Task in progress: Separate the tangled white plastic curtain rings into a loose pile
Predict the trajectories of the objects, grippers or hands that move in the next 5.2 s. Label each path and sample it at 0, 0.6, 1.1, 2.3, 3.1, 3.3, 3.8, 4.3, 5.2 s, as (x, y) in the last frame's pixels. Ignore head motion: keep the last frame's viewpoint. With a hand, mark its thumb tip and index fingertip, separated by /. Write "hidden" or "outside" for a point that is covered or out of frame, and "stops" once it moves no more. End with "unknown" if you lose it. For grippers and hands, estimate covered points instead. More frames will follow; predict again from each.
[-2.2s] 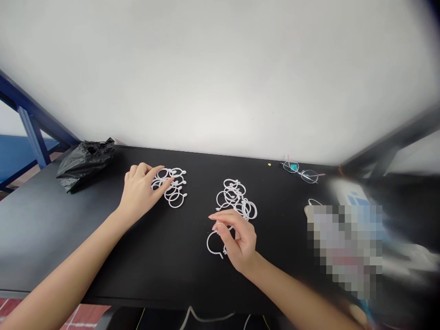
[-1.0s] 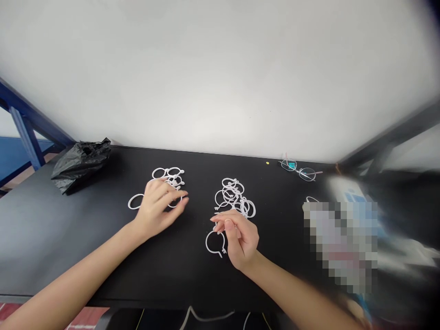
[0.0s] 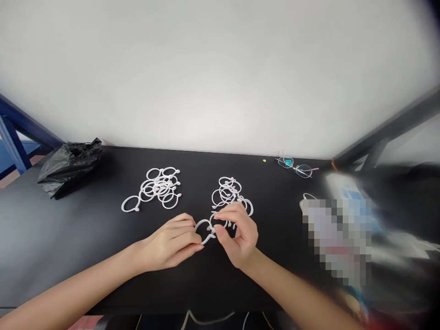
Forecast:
white plastic curtain ring: (203, 231) (194, 219) (192, 220) (190, 216) (190, 197) (190, 197) (183, 192) stops
white plastic curtain ring: hidden hidden hidden hidden hidden hidden (219, 223) (220, 225) (210, 226)
left hand: (199, 243)/(199, 248) (192, 229)/(193, 232) (195, 233)/(195, 208) (192, 228)/(196, 207) (186, 208)/(188, 201) (184, 203)/(186, 204) (178, 196)/(182, 198) (210, 242)/(217, 233) (211, 241)/(201, 241)
right hand: (218, 224)/(213, 221) (209, 222)/(203, 221) (210, 222)/(203, 221) (212, 221)/(202, 220) (212, 216)/(204, 214) (209, 221)/(199, 221) (228, 218)/(213, 214) (244, 215)/(241, 232) (244, 214)/(238, 231)

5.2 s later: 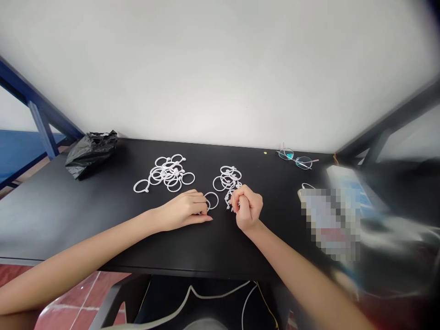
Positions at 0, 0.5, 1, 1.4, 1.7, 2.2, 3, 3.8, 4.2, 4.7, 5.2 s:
white plastic curtain ring: (211, 201) (200, 201) (198, 207) (197, 209) (196, 208) (196, 207) (188, 208) (183, 208) stops
left hand: (212, 218)/(203, 219) (192, 202)/(201, 207) (190, 211)/(194, 215) (192, 206)/(194, 211) (205, 214)/(199, 202) (208, 215)/(201, 204) (202, 190)/(204, 230) (206, 222)/(200, 211) (204, 215)/(200, 206) (203, 223)/(197, 208) (203, 224)/(196, 212)
right hand: (242, 194)/(236, 208) (220, 197)/(213, 201) (215, 201)/(215, 207) (223, 202)/(214, 205) (228, 203)/(214, 204) (222, 196)/(212, 201) (204, 213)/(198, 201) (207, 215)/(196, 211) (208, 214)/(199, 212) (207, 218)/(197, 216) (209, 221)/(198, 221)

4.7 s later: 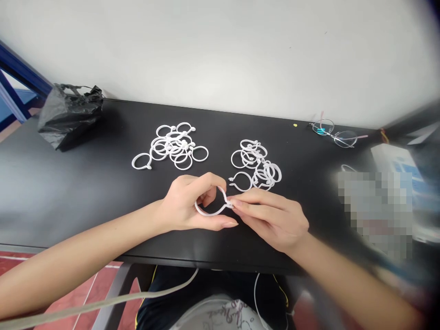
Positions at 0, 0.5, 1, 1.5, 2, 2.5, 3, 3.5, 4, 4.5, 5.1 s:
white plastic curtain ring: (211, 200) (211, 204) (210, 203) (201, 168) (198, 167) (194, 165) (194, 165) (194, 165) (194, 165) hidden hidden
white plastic curtain ring: (243, 182) (243, 182) (243, 182) (243, 182) (238, 185) (228, 187) (214, 193) (212, 191) (212, 194) (206, 175) (195, 168)
left hand: (242, 223)/(223, 196) (243, 226)/(224, 202) (241, 228)/(221, 200) (216, 175)/(205, 164) (213, 167)/(214, 163) (241, 204)/(241, 179) (237, 217)/(233, 185) (234, 210)/(221, 184) (238, 208)/(222, 189) (226, 189)/(217, 168) (204, 155)/(201, 146)
right hand: (239, 210)/(228, 210) (241, 215)/(229, 217) (238, 214)/(227, 214) (231, 193)/(227, 188) (236, 190)/(227, 193) (243, 194)/(241, 196) (234, 200)/(228, 199) (239, 201)/(227, 194) (242, 203)/(228, 199) (245, 189)/(241, 179) (270, 164)/(264, 161)

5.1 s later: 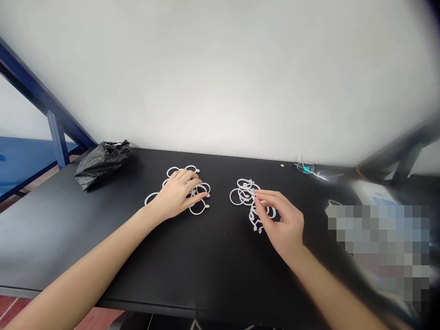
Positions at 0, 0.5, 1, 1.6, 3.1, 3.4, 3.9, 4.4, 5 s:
white plastic curtain ring: (237, 196) (237, 196) (234, 208) (220, 213) (223, 210) (223, 212) (223, 212) (211, 202) (205, 202)
white plastic curtain ring: (243, 184) (243, 184) (243, 184) (243, 184) (243, 184) (243, 184) (243, 184) (243, 184) (235, 189)
left hand: (206, 193)/(202, 186) (221, 216)/(223, 213) (222, 218)/(230, 209) (222, 223)/(212, 222) (225, 221)/(231, 202) (226, 222)/(232, 203) (226, 223)/(232, 204) (213, 207)/(215, 195) (210, 206)/(209, 195)
right hand: (259, 202)/(253, 199) (239, 213)/(232, 214) (238, 217)/(232, 221) (238, 222)/(233, 210) (245, 217)/(237, 216) (246, 219)/(238, 218) (245, 219)/(237, 218) (248, 204)/(244, 201) (243, 210)/(239, 211)

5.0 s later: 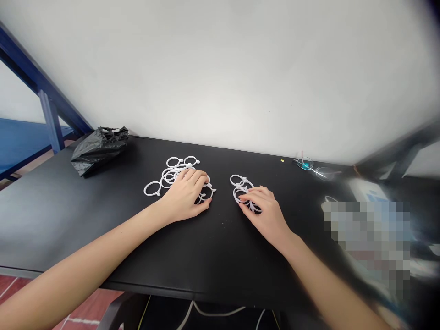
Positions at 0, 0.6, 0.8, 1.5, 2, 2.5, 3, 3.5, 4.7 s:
white plastic curtain ring: (236, 181) (236, 182) (237, 182) (248, 184) (247, 187) (253, 177) (234, 192) (234, 196) (257, 199)
white plastic curtain ring: hidden hidden hidden hidden hidden (251, 183) (240, 204) (237, 208) (237, 208)
tangled bunch of white curtain rings: (249, 199) (248, 201) (248, 202) (256, 211) (260, 217) (265, 217) stops
left hand: (210, 196)/(210, 186) (214, 197)/(216, 188) (214, 197)/(215, 189) (215, 198)/(216, 191) (215, 199)/(215, 193) (215, 198)/(216, 193) (225, 214)/(235, 203) (228, 222)/(238, 209) (230, 239)/(243, 226)
right hand: (243, 202)/(238, 203) (238, 202)/(238, 194) (238, 203)/(238, 193) (259, 192)/(252, 191) (259, 193)/(255, 192) (262, 186)/(263, 186) (245, 201)/(247, 201) (241, 204)/(232, 201) (257, 191)/(256, 191)

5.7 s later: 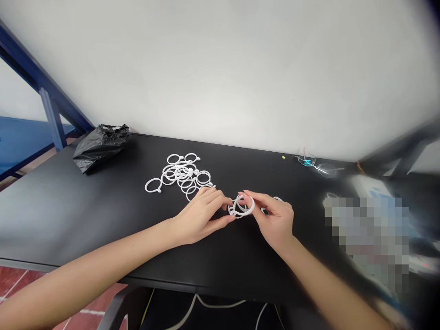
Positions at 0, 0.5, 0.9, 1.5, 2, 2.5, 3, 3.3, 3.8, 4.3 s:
white plastic curtain ring: (244, 204) (239, 201) (241, 204) (243, 205) (243, 206) (240, 203) (209, 180) (215, 179) stops
left hand: (232, 216)/(232, 210) (227, 205)/(230, 208) (228, 208)/(231, 209) (228, 207)/(230, 209) (228, 206)/(230, 210) (226, 205)/(227, 204) (208, 185)/(203, 191) (211, 188)/(203, 201) (222, 199)/(226, 186) (225, 194)/(227, 201)
right hand: (247, 198)/(242, 194) (245, 209)/(239, 189) (235, 218)/(238, 190) (236, 217)/(240, 194) (236, 216)/(239, 194) (236, 215)/(240, 187) (245, 199)/(244, 188) (231, 218)/(232, 204) (235, 213)/(234, 212) (233, 219)/(233, 208)

